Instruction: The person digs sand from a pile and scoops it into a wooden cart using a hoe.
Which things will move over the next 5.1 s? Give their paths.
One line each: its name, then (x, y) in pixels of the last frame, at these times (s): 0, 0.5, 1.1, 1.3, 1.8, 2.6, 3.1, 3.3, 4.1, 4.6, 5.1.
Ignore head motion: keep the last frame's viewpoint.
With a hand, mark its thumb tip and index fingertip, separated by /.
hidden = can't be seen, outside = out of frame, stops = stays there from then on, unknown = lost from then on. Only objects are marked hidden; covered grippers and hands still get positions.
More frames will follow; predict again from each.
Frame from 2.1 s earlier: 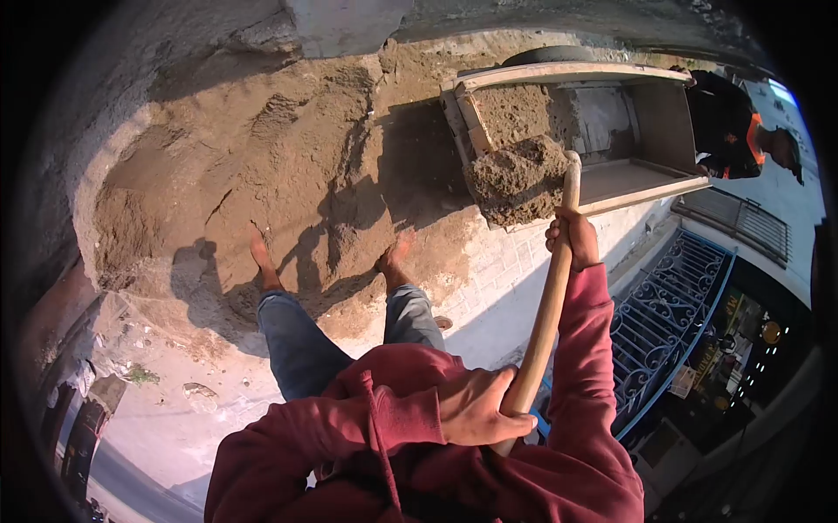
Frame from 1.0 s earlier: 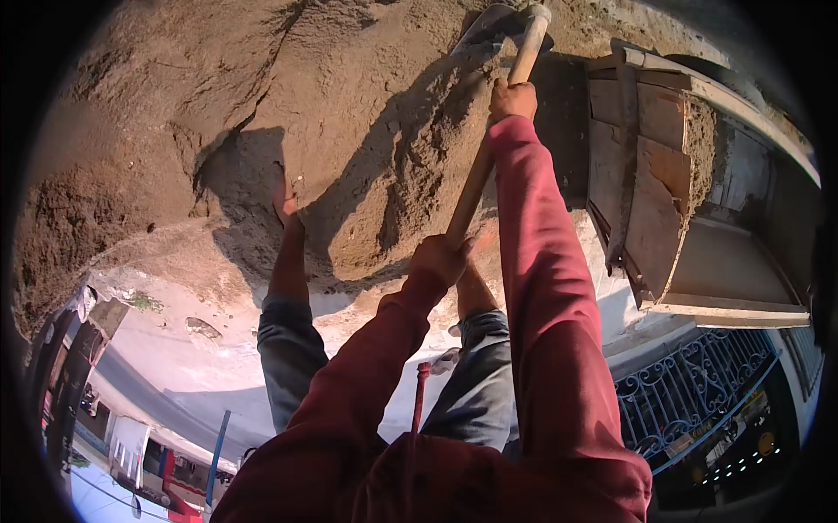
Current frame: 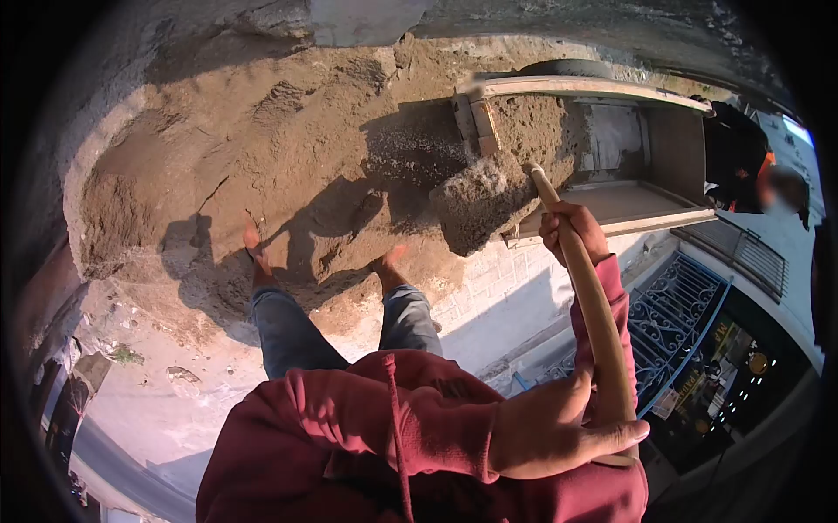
wooden-handled hoe: (579, 261) (609, 168) (389, 191) (352, 253) (419, 258) (625, 241) (417, 164) (406, 181) (353, 246) (486, 270) (584, 264)
left hand: (632, 430)/(602, 401) (457, 233)/(445, 215) (384, 261)/(370, 278) (342, 305)/(328, 326) (464, 315)/(448, 333) (499, 288)/(495, 276) (417, 258)/(402, 254) (398, 237)/(389, 241) (356, 292)/(340, 303) (539, 367)/(528, 362) (476, 345)/(473, 322)
right hand: (549, 203)/(552, 210) (605, 151)/(603, 160) (389, 163)/(398, 169) (352, 235)/(355, 240) (401, 231)/(406, 235) (649, 214)/(644, 218) (412, 142)/(418, 149) (409, 147)/(409, 157) (352, 229)/(352, 233) (457, 223)/(463, 232) (599, 237)/(596, 243)

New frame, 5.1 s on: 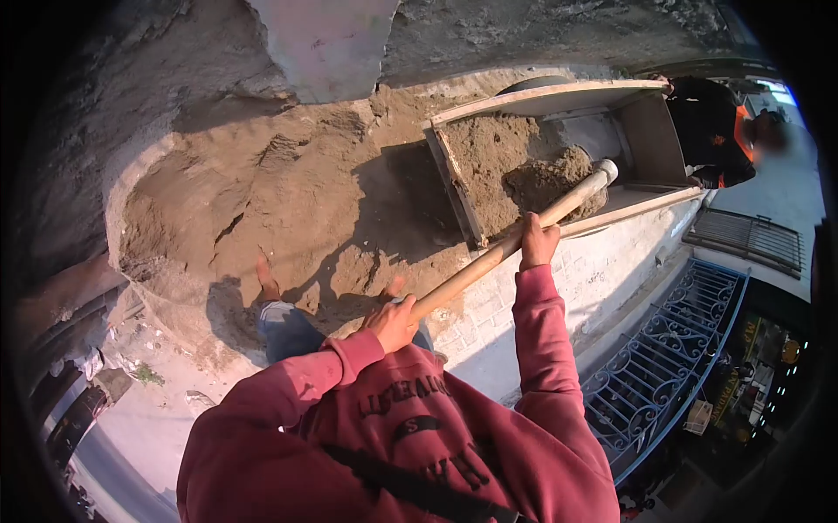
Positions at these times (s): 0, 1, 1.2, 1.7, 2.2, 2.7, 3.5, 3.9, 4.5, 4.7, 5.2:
wooden-handled hoe: (517, 239) (447, 440) (438, 443) (433, 350) (413, 271) (398, 266) (444, 302) (374, 293) (374, 299) (395, 291) (501, 269)
left hand: (420, 326)/(415, 304) (363, 448)/(353, 428) (372, 444)/(366, 424) (374, 360)/(368, 349) (368, 242)/(370, 236) (350, 271)/(344, 260) (410, 314)/(399, 306) (338, 312)/(325, 305) (364, 319)/(345, 320) (397, 293)/(384, 309) (382, 320)/(430, 272)
right hand: (533, 214)/(534, 222) (468, 420)/(461, 417) (457, 429)/(451, 424) (442, 341)/(439, 343) (431, 275)/(428, 275) (409, 263)/(404, 263) (466, 296)/(459, 298) (385, 283)/(380, 288) (376, 287)/(373, 288) (398, 278)/(396, 279) (556, 233)/(551, 238)

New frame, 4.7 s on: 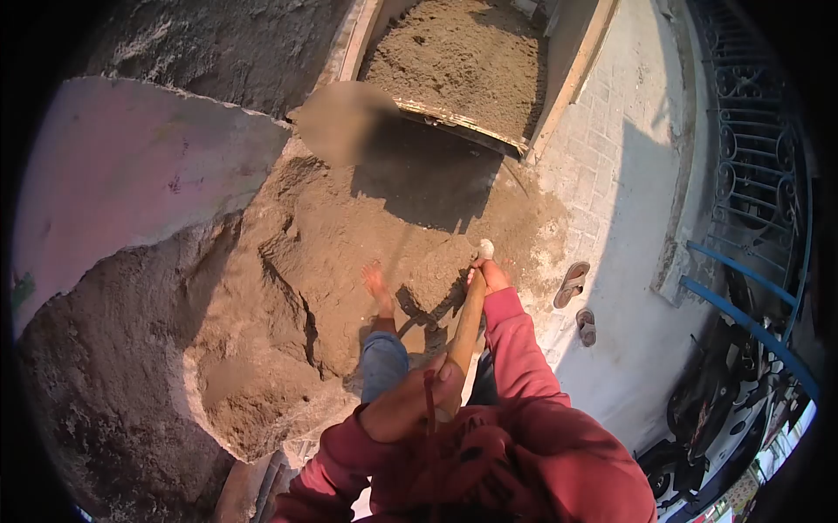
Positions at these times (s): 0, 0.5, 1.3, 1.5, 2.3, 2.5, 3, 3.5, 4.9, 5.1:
wooden-handled hoe: (474, 301) (564, 282) (537, 369) (518, 363) (392, 307) (395, 332) (429, 341) (436, 10) (428, 392) (418, 372)
left hand: (453, 372)/(462, 379) outside/(409, 469) (430, 437)/(415, 428) (441, 431)/(426, 423) (379, 365)/(365, 372) (385, 388)/(367, 390) (352, 414)/(325, 415) (138, 21)/(155, 31) (410, 446)/(392, 447) (354, 425)/(334, 411)
right hand: (474, 261)/(473, 263) (591, 83)/(592, 96) (571, 329)/(570, 329) (541, 332)/(540, 333) (392, 294)/(393, 296) (398, 310)/(396, 311) (473, 292)/(469, 294) (667, 106)/(654, 105) (435, 367)/(432, 369) (463, 340)/(461, 342)

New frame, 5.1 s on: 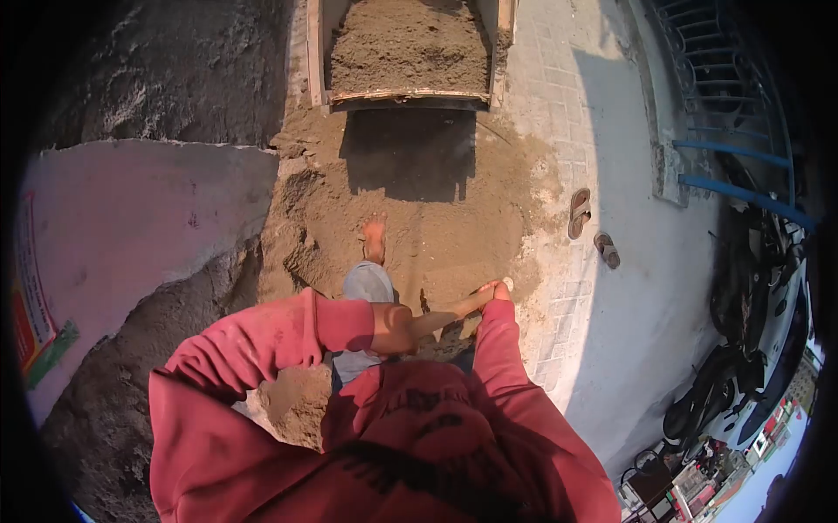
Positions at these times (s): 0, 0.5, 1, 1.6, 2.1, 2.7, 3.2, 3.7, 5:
wooden-handled hoe: (461, 310) (397, 21) (529, 328) (452, 472) (369, 453) (379, 447) (338, 416) (352, 412) (309, 387)
left hand: (416, 357)/(394, 353) (145, 87)/(149, 74) (415, 406)/(399, 398) (422, 480)/(415, 478) (427, 461)/(428, 459) (453, 444)/(452, 440) (406, 407)/(412, 400) (446, 401)/(454, 398) (401, 376)/(403, 375)
right hand: (493, 280)/(492, 282) (581, 48)/(571, 51) (594, 248)/(588, 257) (487, 467)/(479, 459) (344, 458)/(346, 456) (363, 463)/(363, 461) (320, 430)/(322, 426) (356, 441)/(361, 438) (323, 431)/(328, 430)

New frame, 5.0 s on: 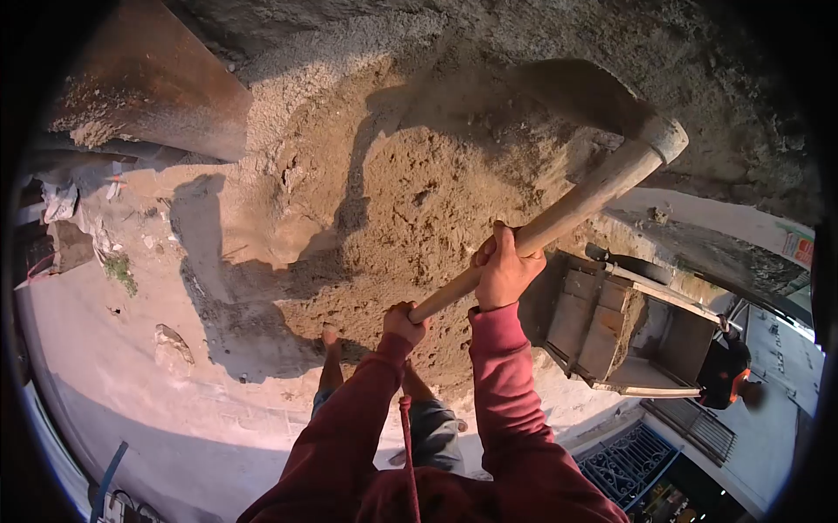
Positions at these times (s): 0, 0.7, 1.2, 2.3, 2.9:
wooden-handled hoe: (543, 229) (441, 258) (376, 203) (401, 299) (597, 394)
left hand: (426, 316)/(417, 314) (401, 380)/(393, 384) (384, 332)/(375, 337) (371, 397)/(354, 391) (656, 447)/(634, 453)
right hand: (495, 225)/(493, 234) (418, 272)/(419, 277) (359, 210)/(363, 217) (397, 282)/(401, 288) (560, 331)/(560, 335)

